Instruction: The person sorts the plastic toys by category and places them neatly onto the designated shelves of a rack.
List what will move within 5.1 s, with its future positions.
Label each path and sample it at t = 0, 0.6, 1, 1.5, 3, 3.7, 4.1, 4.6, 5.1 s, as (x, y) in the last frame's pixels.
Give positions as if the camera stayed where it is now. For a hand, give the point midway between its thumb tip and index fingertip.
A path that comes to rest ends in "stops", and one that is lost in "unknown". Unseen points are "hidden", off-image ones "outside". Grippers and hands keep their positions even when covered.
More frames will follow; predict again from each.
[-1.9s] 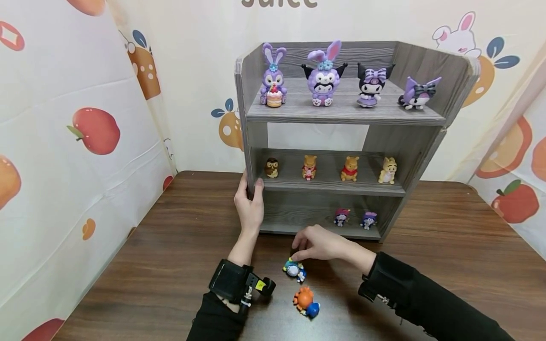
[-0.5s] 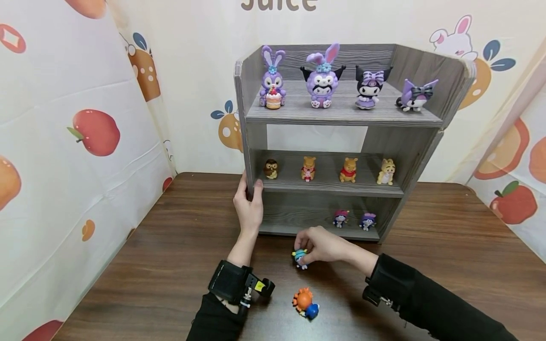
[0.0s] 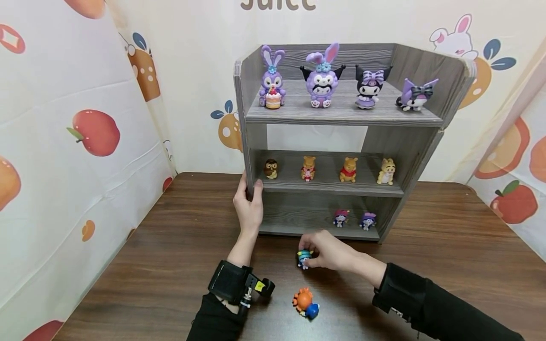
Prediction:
small figurine with teal jester hat: (304, 260) (307, 243) (308, 227) (306, 218) stops
right hand: (303, 260) (304, 242) (306, 226) (304, 216) (327, 215) (429, 173) (420, 170) (412, 173) (412, 173)

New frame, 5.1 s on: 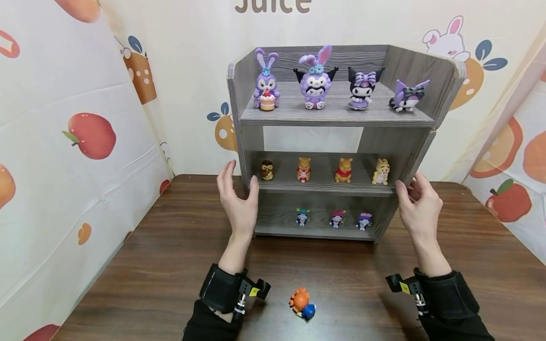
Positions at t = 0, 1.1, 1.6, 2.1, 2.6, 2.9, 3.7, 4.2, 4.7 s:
small orange and blue figurine: (301, 303) (301, 303) (303, 303) (303, 305) (304, 304) (300, 296) (291, 285) stops
left hand: (245, 169) (326, 255) (309, 306) (305, 311) (305, 308) (298, 301) (282, 294) (292, 287) (285, 287)

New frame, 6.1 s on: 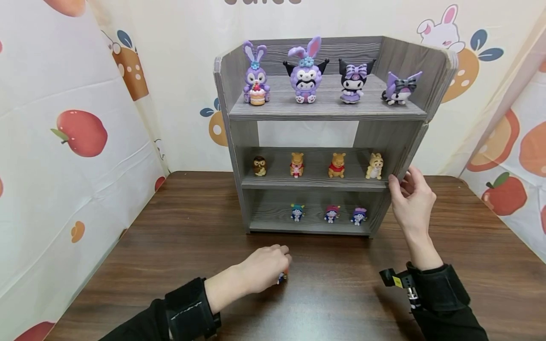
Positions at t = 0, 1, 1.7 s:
small orange and blue figurine: (282, 278) (275, 216) hidden
left hand: (279, 276) (270, 218) (266, 216)

